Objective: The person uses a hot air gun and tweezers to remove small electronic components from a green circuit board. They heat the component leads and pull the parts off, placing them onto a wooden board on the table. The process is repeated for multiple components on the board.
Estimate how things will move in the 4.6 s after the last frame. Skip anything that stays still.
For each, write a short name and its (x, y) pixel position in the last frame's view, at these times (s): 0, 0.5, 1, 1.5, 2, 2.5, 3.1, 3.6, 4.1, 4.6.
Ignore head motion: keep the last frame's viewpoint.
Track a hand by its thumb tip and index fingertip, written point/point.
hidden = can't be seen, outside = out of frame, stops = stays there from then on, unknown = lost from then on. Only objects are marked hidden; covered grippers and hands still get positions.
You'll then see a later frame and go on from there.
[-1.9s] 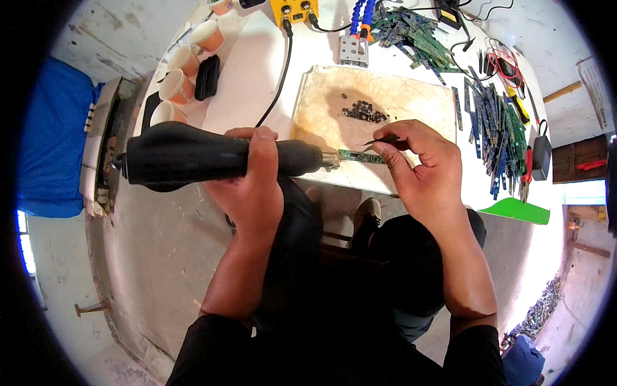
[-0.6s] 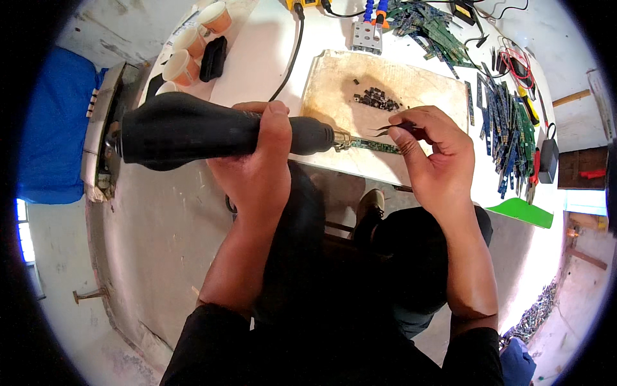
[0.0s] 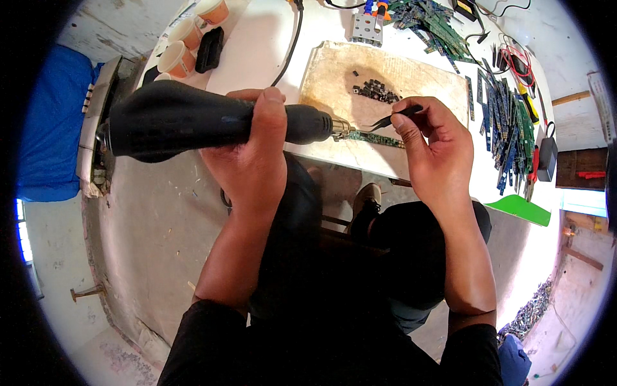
black curved tweezers: (389, 120) (384, 123) (385, 122) (383, 122) (383, 122) (382, 119) (384, 120) (384, 119) (401, 99) (388, 120)
right hand: (397, 122)/(398, 109) (388, 127)/(388, 116) (385, 129)/(385, 117) (384, 129)/(383, 119) (383, 128)/(382, 117) (383, 126)/(382, 116) (385, 127)/(382, 117) (385, 126)/(382, 116) (397, 106)/(399, 95) (390, 125)/(389, 114)

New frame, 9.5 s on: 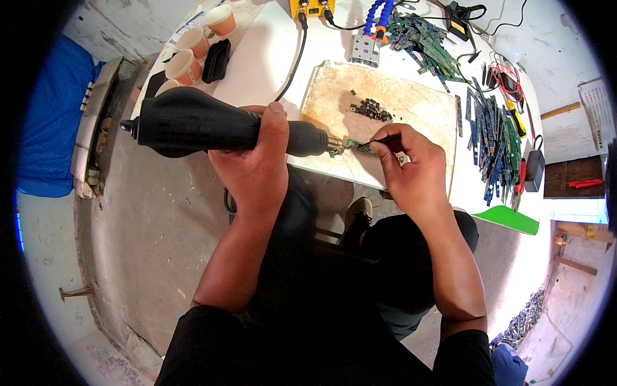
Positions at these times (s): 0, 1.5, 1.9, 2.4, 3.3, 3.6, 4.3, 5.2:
black hot air gun: (231, 128) (232, 129) (231, 129) (233, 128) (246, 126) (258, 126) (258, 126) (260, 121)
black curved tweezers: (381, 141) (383, 144) (381, 144) (394, 127) (389, 140) (396, 144) stops
left hand: (278, 109)/(276, 112) (275, 109)/(274, 111) (273, 109)/(273, 111) (274, 108)/(272, 110) (291, 109)/(289, 112) (306, 114)/(305, 114) (303, 111)/(303, 111) (300, 104)/(301, 108)
right hand: (377, 146)/(381, 139) (378, 151)/(382, 141) (376, 151)/(379, 143) (390, 135)/(394, 128) (388, 148)/(393, 139) (392, 151)/(396, 142) stops

